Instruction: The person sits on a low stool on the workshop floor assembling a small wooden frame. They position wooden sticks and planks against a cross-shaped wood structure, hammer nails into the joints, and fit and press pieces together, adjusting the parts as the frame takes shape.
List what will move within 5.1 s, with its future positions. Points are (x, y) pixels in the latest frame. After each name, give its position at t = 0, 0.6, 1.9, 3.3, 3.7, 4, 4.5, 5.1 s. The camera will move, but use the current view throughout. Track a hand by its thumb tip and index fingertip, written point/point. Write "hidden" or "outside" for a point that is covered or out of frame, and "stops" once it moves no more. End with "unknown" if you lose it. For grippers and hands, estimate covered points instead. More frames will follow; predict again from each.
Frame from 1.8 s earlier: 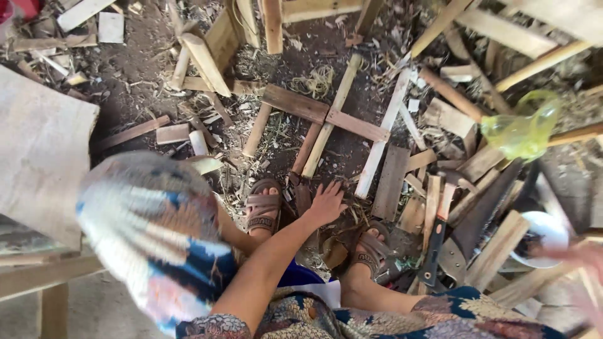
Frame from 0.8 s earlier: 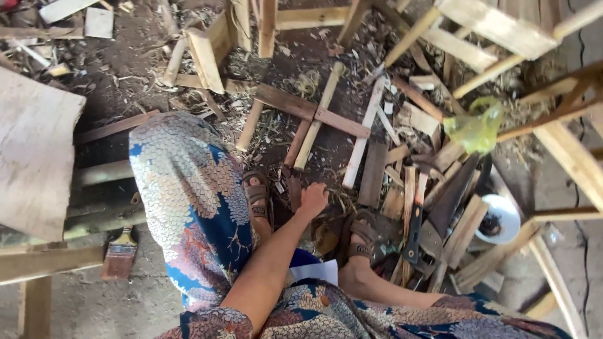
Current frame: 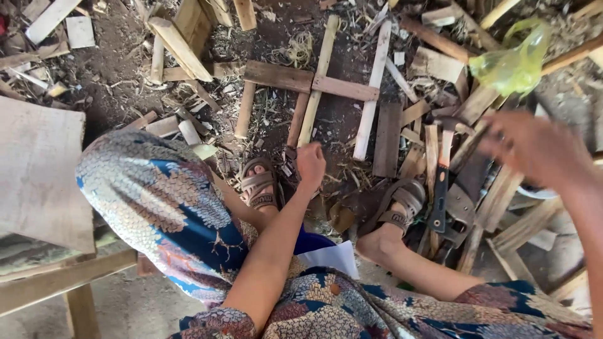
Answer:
short brown U-shaped wooden frame: (277, 87) (277, 87) (304, 80) (302, 91) (304, 91) (313, 98) (317, 91) (317, 92)
long pale H-shaped wooden frame: (345, 89) (345, 89) (344, 85) (338, 77) (339, 75) stops
left hand: (319, 152)/(320, 146) (287, 137)/(279, 132) (326, 130)/(314, 128) (309, 114)/(305, 112) (317, 119)/(314, 116) (322, 127)/(320, 123) (328, 123)/(326, 120) (327, 129)/(327, 125)
right hand: (484, 150)/(486, 130) (402, 148)/(399, 148) (344, 144)/(352, 140) (335, 121)/(339, 122) (327, 122)/(328, 127) (324, 112)/(336, 112) (328, 114)/(336, 112) (318, 115)/(324, 114)

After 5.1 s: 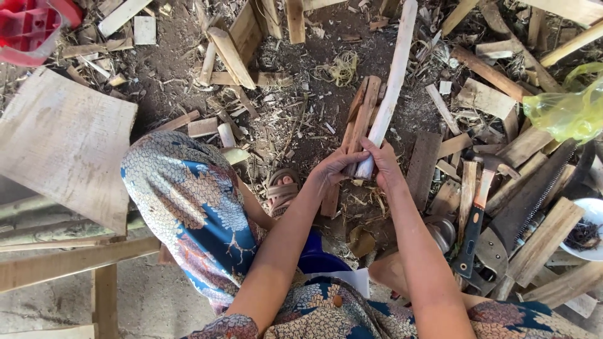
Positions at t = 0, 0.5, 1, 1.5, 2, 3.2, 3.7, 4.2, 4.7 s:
short brown U-shaped wooden frame: (363, 115) (364, 119) (361, 116) (352, 115) (343, 106) (328, 100) (327, 90) (320, 122) (326, 111)
long pale H-shaped wooden frame: (388, 96) (391, 95) (393, 94) (402, 112) (395, 109) (396, 108) (404, 106) (404, 97) (429, 95)
left hand: (368, 152)/(368, 148) (366, 157)/(368, 155) (361, 150)/(359, 142) (356, 140)/(349, 130) (344, 131)/(338, 119) (330, 125)/(325, 113) (343, 132)/(331, 119) (348, 160)/(333, 143) (339, 148)/(338, 141)
right hand: (361, 137)/(367, 136) (355, 141)/(366, 138) (361, 137)/(376, 130) (401, 143)/(423, 134) (390, 145)/(416, 130) (391, 142)/(409, 135) (400, 145)/(415, 141) (390, 148)/(404, 136) (381, 151)/(408, 127)

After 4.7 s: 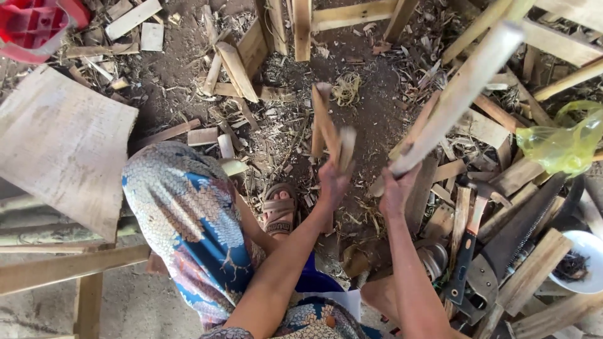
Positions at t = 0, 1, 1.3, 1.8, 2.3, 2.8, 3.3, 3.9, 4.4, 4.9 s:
short brown U-shaped wooden frame: (329, 130) (368, 125) (325, 101) (331, 135) (323, 133) (321, 134) (321, 135) (315, 130) (316, 135) (313, 137)
long pale H-shaped wooden frame: (429, 121) (411, 142) (416, 127) (425, 129) (402, 122) (397, 120) (397, 121) (396, 115) (395, 121) (406, 121)
left hand: (340, 167)/(339, 159) (362, 167)/(361, 147) (342, 141)/(333, 132) (344, 170)/(339, 168) (337, 169)/(330, 166) (343, 173)/(309, 147) (336, 171)/(332, 166) (334, 177)/(326, 161) (333, 178)/(323, 163) (331, 182)/(326, 172)
right hand: (381, 171)/(407, 150) (424, 146)/(436, 130) (437, 142)/(454, 140) (404, 154)/(423, 148) (381, 154)/(392, 152) (383, 159)/(391, 152) (384, 164)/(392, 158) (385, 156)/(399, 140) (377, 164)/(390, 160) (384, 169)/(386, 163)

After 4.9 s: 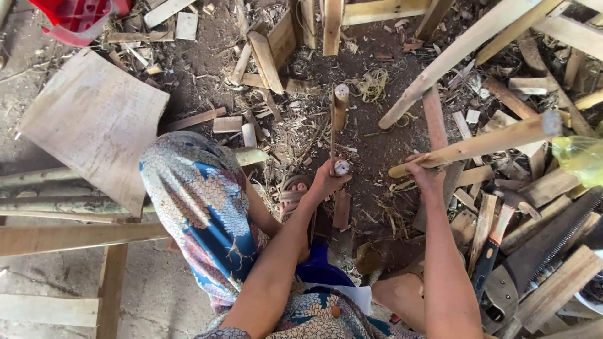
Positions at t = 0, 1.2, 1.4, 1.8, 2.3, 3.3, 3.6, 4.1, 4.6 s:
short brown U-shaped wooden frame: (335, 127) (336, 123) (336, 124) (338, 123) (346, 118) (340, 122) (336, 121) (323, 106) (324, 103)
long pale H-shaped wooden frame: (434, 118) (427, 117) (428, 117) (427, 115) (426, 121) (434, 158) (431, 158) (421, 142) (421, 140)
left hand: (349, 175)/(345, 164) (355, 175)/(343, 150) (353, 174)/(348, 154) (351, 174)/(348, 155) (350, 165)/(344, 148) (385, 156)/(400, 134) (377, 143)/(400, 128) (370, 127)/(384, 111) (366, 130)/(375, 114)
right hand: (405, 166)/(408, 160) (400, 166)/(405, 159) (400, 169)/(402, 159) (398, 164)/(403, 157) (403, 168)/(406, 158) (418, 181)/(426, 189) (416, 188)/(425, 193) (405, 168)/(413, 175) (410, 166)/(417, 178)

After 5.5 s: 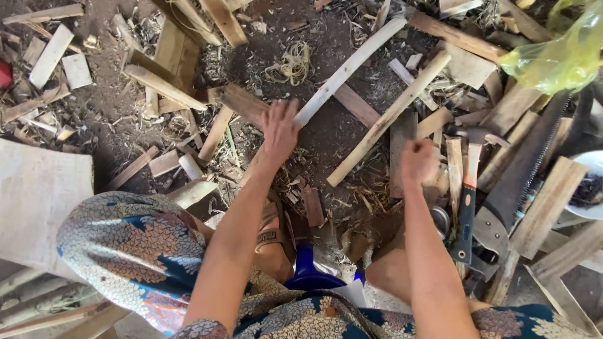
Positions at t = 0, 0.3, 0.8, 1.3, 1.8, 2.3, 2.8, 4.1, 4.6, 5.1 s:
short brown U-shaped wooden frame: (245, 113) (259, 117) stops
dark flat wooden plank: (401, 146) (403, 158) (391, 173) (342, 142) (346, 149) (342, 144) (343, 142) (394, 143) (397, 147) (376, 148)
wide light wooden plank: (512, 108) (512, 108) (512, 108) (512, 108) (512, 108) (512, 108) (510, 111) (424, 133) (424, 132) (394, 146)
left hand: (299, 122)/(296, 98) (319, 145)/(313, 132) (353, 179)/(357, 174) (322, 169)/(323, 162) (332, 178)/(328, 173) (328, 177)/(328, 172) (328, 177)/(330, 173) (377, 182)/(376, 164) (379, 183)/(378, 167) (380, 185)/(371, 169)
right hand: (409, 143)/(410, 148) (397, 168)/(410, 170) (383, 175)/(390, 171) (455, 200)/(478, 198) (447, 205)/(459, 200) (502, 143)/(502, 149) (485, 124)/(523, 121) (424, 173)/(431, 147) (423, 170)/(430, 147) (445, 166)/(448, 162)

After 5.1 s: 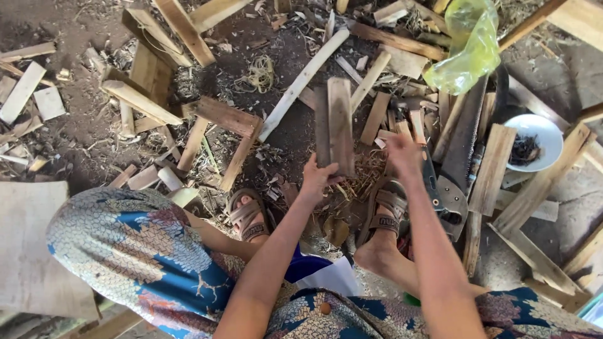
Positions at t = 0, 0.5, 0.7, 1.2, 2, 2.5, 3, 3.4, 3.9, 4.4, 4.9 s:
dark flat wooden plank: (322, 128) (312, 138) (309, 139) (314, 134) (327, 133) (332, 113) (337, 106) (337, 112) (340, 134) (385, 107) (445, 125)
hand saw: (461, 151) (494, 131) (502, 128) (465, 156) stops
wide light wooden plank: (340, 127) (331, 139) (328, 138) (333, 135) (353, 119) (360, 108) (368, 97) (351, 114) (378, 110) (406, 107) (471, 131)
narrow weathered wooden plank: (445, 139) (445, 139) (445, 139) (454, 123) (343, 131) (345, 117) (354, 111) (357, 117) (356, 136) (348, 139) (348, 139)
left hand: (336, 164)/(326, 154) (329, 171)/(313, 163) (324, 173)/(314, 163) (326, 170)/(313, 159) (322, 162)/(322, 160) (323, 152)/(329, 147) (321, 160)/(327, 148) (319, 163)/(326, 151) (325, 174)/(330, 168) (312, 161)/(312, 160) (307, 170)/(309, 168)
right hand: (388, 140)/(390, 136) (472, 173)/(488, 161) (488, 160)/(498, 156) (439, 156)/(452, 166) (346, 165)/(353, 166) (345, 158)/(353, 158) (341, 163)/(350, 154) (338, 166)/(346, 152) (331, 179)/(338, 165) (368, 148)/(382, 136) (440, 146)/(469, 130)

